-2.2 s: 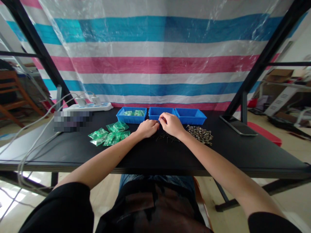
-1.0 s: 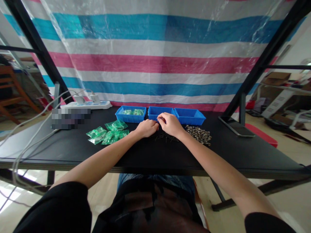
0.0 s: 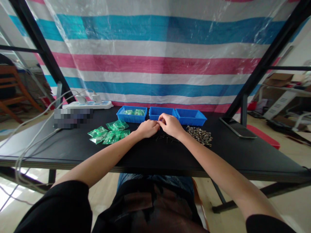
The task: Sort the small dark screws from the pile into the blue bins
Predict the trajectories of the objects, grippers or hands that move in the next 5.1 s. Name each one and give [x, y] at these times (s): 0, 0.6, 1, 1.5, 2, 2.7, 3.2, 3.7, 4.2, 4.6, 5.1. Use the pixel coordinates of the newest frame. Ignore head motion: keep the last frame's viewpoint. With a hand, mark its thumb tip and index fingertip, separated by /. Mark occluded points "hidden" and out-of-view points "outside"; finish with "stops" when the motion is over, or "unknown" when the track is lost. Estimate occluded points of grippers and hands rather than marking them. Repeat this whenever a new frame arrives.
small dark screw: hidden hidden hidden hidden hidden hidden hidden hidden [153, 121] [157, 118] [160, 119]
left hand: [158, 124]/[157, 129] [158, 124]/[157, 130] [158, 124]/[157, 129] [158, 124]/[157, 130] [158, 123]/[157, 129] [155, 131]/[156, 132] [150, 133]/[150, 133] [146, 135]/[147, 134] [152, 122]/[153, 122] [154, 121]/[158, 117] [156, 121]/[158, 120]

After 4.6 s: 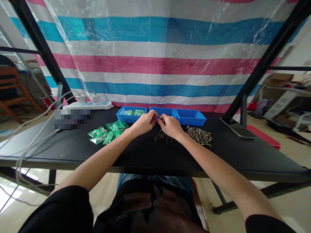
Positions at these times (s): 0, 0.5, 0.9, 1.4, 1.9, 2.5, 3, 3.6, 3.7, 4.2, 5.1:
left hand: [154, 121]/[157, 118] [155, 121]/[158, 121] [155, 121]/[156, 124] [157, 120]/[157, 123] [157, 119]/[157, 123] [157, 122]/[157, 123] [157, 123]/[158, 125] [157, 123]/[157, 125] [156, 123]/[156, 124] [157, 123]/[157, 126] [156, 123]/[156, 127]

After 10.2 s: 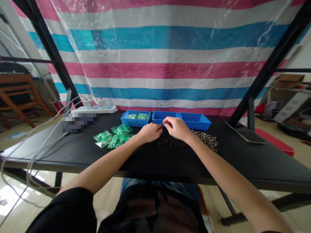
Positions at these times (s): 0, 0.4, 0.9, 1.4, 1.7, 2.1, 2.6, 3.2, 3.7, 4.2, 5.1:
left hand: [161, 129]/[161, 133] [162, 129]/[162, 133] [163, 126]/[161, 129] [163, 126]/[161, 128] [162, 126]/[161, 127] [162, 125]/[161, 128] [163, 126]/[161, 128] [163, 126]/[160, 129] [163, 126]/[161, 131] [163, 135]/[163, 133] [164, 136]/[165, 136]
right hand: [165, 124]/[163, 125] [166, 124]/[164, 126] [166, 122]/[165, 125] [165, 122]/[165, 125] [165, 122]/[165, 125] [165, 123]/[164, 124] [165, 122]/[165, 126] [165, 123]/[165, 126] [176, 113]/[175, 115] [179, 115]/[179, 117] [178, 116]/[177, 118]

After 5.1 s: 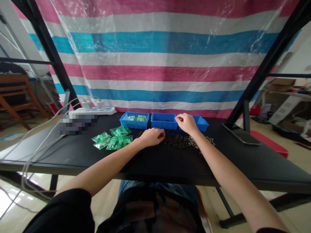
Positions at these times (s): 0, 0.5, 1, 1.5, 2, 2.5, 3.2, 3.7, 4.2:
left hand: [163, 138]/[163, 137] [160, 135]/[160, 135] [160, 135]/[159, 134] [158, 127]/[159, 128] [160, 125]/[162, 121] [161, 121]/[159, 120] [159, 129]/[162, 129] [159, 130]/[161, 131] [158, 130]/[159, 132]
right hand: [176, 117]/[175, 120] [167, 124]/[160, 121] [169, 124]/[161, 121] [162, 130]/[160, 129] [163, 123]/[161, 126] [162, 125]/[159, 122] [164, 125]/[160, 126] [163, 126]/[160, 127] [161, 126]/[162, 129]

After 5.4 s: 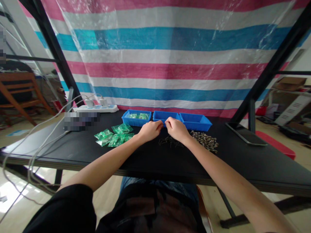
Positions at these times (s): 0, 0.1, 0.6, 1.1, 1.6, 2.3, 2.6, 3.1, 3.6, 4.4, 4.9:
right hand: [166, 122]/[165, 124] [166, 122]/[165, 123] [168, 121]/[167, 122] [165, 122]/[164, 122] [166, 122]/[164, 122] [163, 122]/[165, 125] [165, 123]/[163, 123] [164, 123]/[163, 125] [166, 121]/[165, 124] [165, 125]/[163, 125] [173, 116]/[172, 118]

